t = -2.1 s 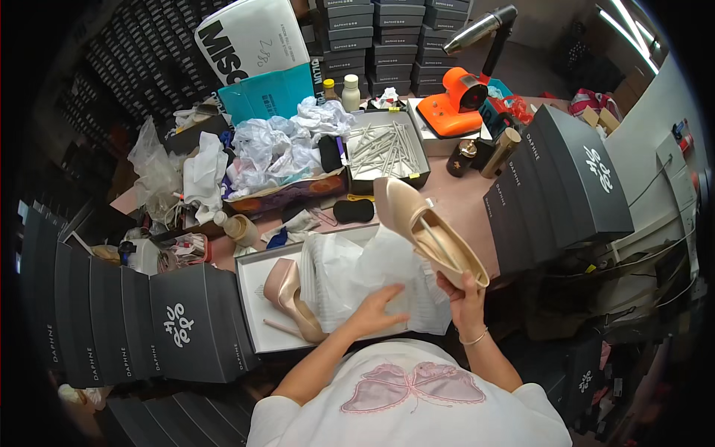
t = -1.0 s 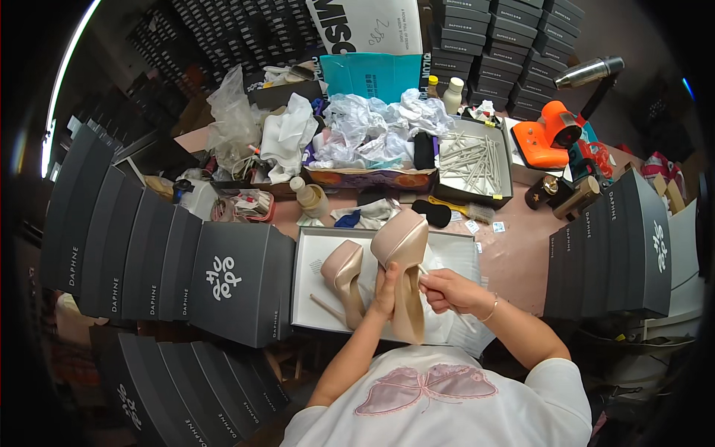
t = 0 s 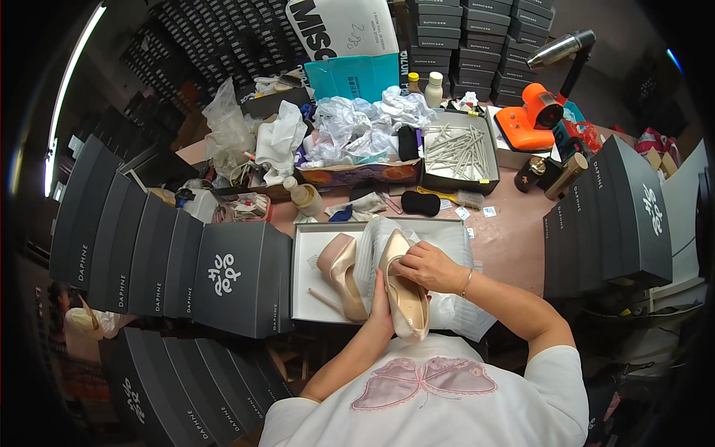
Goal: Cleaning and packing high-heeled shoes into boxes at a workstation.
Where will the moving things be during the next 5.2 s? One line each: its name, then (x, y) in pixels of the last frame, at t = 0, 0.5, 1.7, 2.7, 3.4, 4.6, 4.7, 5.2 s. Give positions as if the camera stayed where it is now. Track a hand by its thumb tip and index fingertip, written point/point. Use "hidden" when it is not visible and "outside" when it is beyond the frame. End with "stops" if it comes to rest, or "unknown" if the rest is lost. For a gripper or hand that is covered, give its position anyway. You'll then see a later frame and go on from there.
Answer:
champagne satin high-heeled shoe: (403, 288) (412, 298) (399, 274) (411, 289) (394, 295) (385, 305) (376, 306) (389, 302)
white toe-shaping insert: hidden hidden hidden hidden hidden hidden (429, 241) (408, 281)
left hand: (376, 268)/(412, 267) (385, 277)/(417, 279) (381, 283)/(396, 266) (391, 248)/(395, 239) (370, 247)/(381, 247) (360, 284)/(391, 283) (357, 284)/(388, 281) (363, 281)/(397, 279)
right hand: (409, 274)/(402, 268) (407, 284)/(411, 280) (418, 254)/(406, 249) (432, 322)/(421, 284) (383, 294)/(388, 296) (428, 268)/(420, 258) (434, 248)/(429, 243) (424, 288)/(414, 265)

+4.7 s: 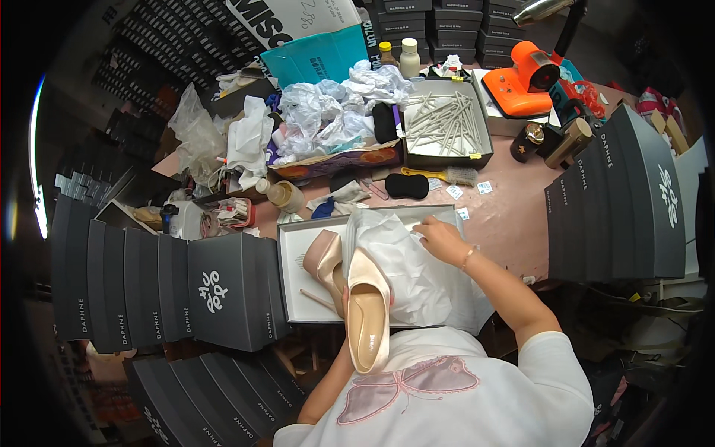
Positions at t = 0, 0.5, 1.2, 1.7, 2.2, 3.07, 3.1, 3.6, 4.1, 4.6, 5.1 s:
champagne satin high-heeled shoe: (366, 307) (377, 304) (392, 302) (388, 304) (392, 299) (383, 303) (384, 304) (385, 302) (395, 308) (408, 264) (394, 266)
white toe-shaping insert: (418, 230) (393, 285) (391, 284) (386, 283) hidden hidden hidden hidden hidden hidden hidden
crumpled white paper wad: (425, 229) (425, 229) (425, 229) (425, 229) (425, 229) (425, 220) (428, 220) (423, 275) (393, 291) (394, 269) (394, 251)
left hand: (344, 287)/(377, 279) (348, 286)/(385, 279) (365, 282)/(387, 277) (362, 285)/(396, 285) (367, 280)/(385, 274) (357, 287)/(393, 288) (357, 287)/(393, 288) (357, 286)/(394, 288) (368, 288)/(402, 291) (391, 263)/(369, 230) (321, 281)/(303, 267)
right hand: (424, 237)/(418, 232) (411, 293)/(399, 266) (398, 299)/(398, 296) (424, 230)/(420, 224) (405, 286)/(408, 277) (427, 232)/(426, 217) (432, 230)/(428, 213) (423, 278)/(428, 262) (391, 293)/(398, 258) (419, 312)/(428, 258) (418, 272)/(416, 251)

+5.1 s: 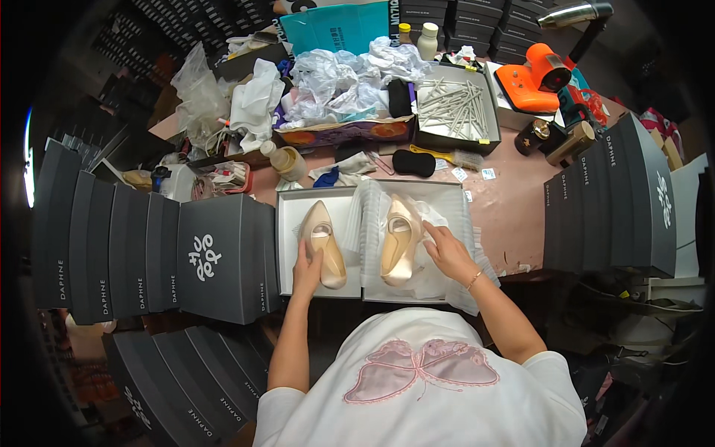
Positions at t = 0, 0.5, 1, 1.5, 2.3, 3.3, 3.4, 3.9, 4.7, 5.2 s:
champagne satin high-heeled shoe: (399, 240) (386, 251) (403, 225) (406, 233) (417, 239) (414, 242) (414, 242) (425, 245) (463, 249) (527, 257)
champagne satin high-heeled shoe: (324, 244) (332, 245) (348, 234) (359, 238) (373, 253) (330, 244) stops
crumpled white paper wad: (400, 226) (389, 233) hidden hidden hidden (413, 229) (413, 229) (423, 231) hidden hidden
left hand: (320, 251)/(301, 237) (339, 261)/(341, 248) (365, 247)/(363, 222) (375, 242)/(374, 227) (357, 218)/(377, 212) (325, 271)/(334, 254) (321, 265)/(325, 249) (408, 246)/(392, 222) (476, 268)/(447, 214) (387, 209)/(379, 206)
right hand: (424, 248)/(422, 228) (404, 257)/(399, 251) (408, 245)/(402, 210) (407, 247)/(401, 213) (430, 205)/(404, 208) (437, 261)/(428, 248) (431, 276)/(431, 250) (427, 301)/(442, 290) (440, 303)/(474, 264) (523, 304)/(512, 274)

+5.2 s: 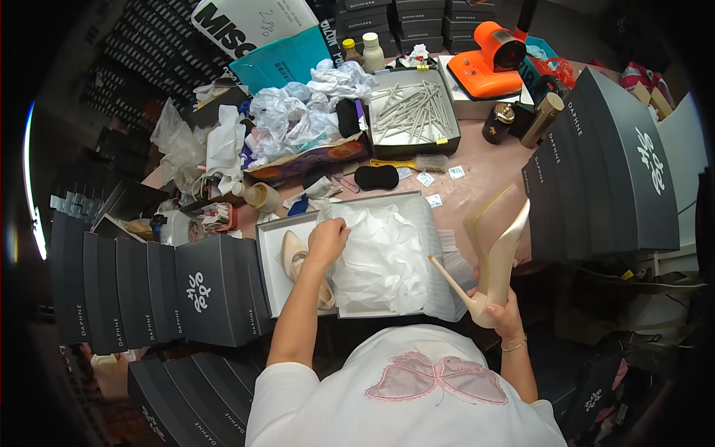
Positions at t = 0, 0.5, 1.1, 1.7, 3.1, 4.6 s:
champagne satin high-heeled shoe: (494, 255) (442, 287) (412, 335) (422, 335) (453, 264) hidden
white fabric dust bag: (378, 255) (350, 279) (371, 271) (400, 287) (455, 266) hidden
white fabric dust bag: hidden hidden hidden hidden (376, 258) (421, 278)
left hand: (348, 228)/(341, 227) (385, 332)/(392, 324) (373, 275)/(391, 238) (364, 255)/(388, 224) (444, 356)/(462, 349) (418, 267)/(418, 268)
right hand: (491, 306)/(483, 274) (507, 327)/(454, 310) (444, 363)/(431, 352) (487, 356)/(449, 343) (427, 276)/(425, 258) (326, 298)/(322, 273)

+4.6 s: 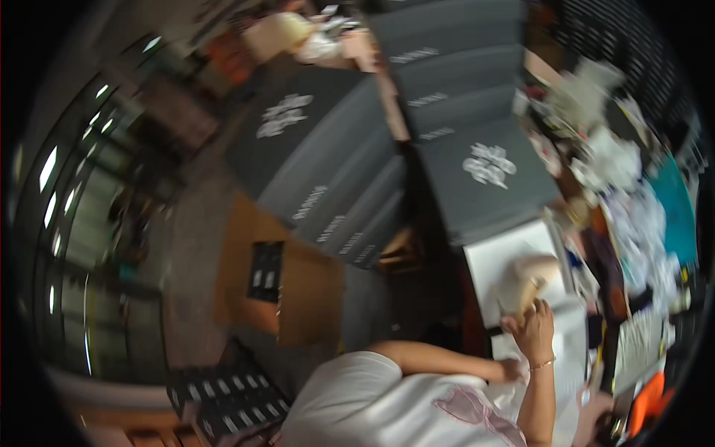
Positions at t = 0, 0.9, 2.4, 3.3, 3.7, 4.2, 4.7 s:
champagne satin high-heeled shoe: (530, 285) (608, 388) (553, 366) (543, 383) (565, 385) (603, 354) (603, 371)
white fabric dust bag: (514, 391) (612, 242) (565, 301) (577, 321) (586, 383) (602, 371) (598, 379)
left hand: (518, 381)/(514, 378) (603, 273)/(608, 260) (511, 279)/(527, 267) (558, 362)/(579, 362) (510, 425)/(530, 438) (570, 347)/(572, 333) (565, 356)/(574, 348)
right hand: (506, 322)/(527, 311) (588, 426)/(603, 396) (564, 368)/(557, 343) (563, 379)/(552, 350) (554, 363)/(578, 349) (550, 360)/(576, 353) (572, 388)/(585, 377)

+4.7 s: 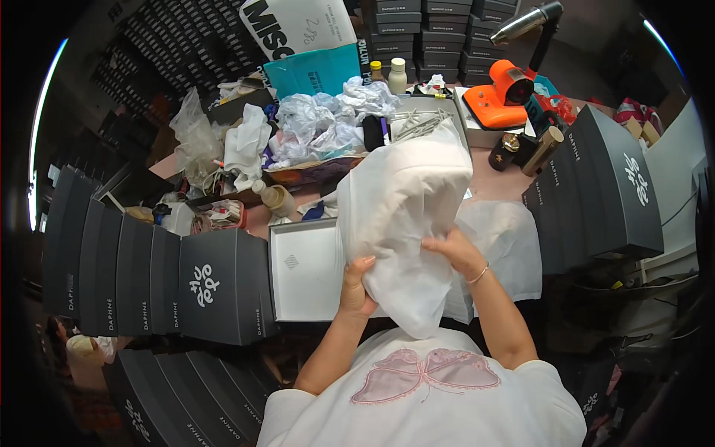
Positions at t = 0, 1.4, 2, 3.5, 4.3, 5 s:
champagne satin high-heeled shoe: (503, 235) (503, 235) (503, 235) (450, 231) (304, 291) (303, 235)
champagne satin high-heeled shoe: (410, 207) (403, 243) (383, 277) hidden hidden hidden
white fabric dust bag: (505, 246) (505, 246) (505, 246) (469, 212) (307, 305) (296, 251)
white fabric dust bag: (404, 223) (401, 248) (383, 274) hidden hidden hidden
white ribbed foam sheet: hidden (371, 264) (395, 257) stops
left hand: (370, 260)/(375, 241) (339, 265)/(343, 268) (361, 230)/(373, 230) (433, 218)/(458, 228) (290, 226)/(338, 211) (304, 179)/(296, 175)
right hand: (421, 243)/(424, 218) (407, 274)/(402, 256) (385, 295)/(394, 273) (438, 289)/(450, 284) (410, 327)/(411, 333) (396, 274)/(374, 255)

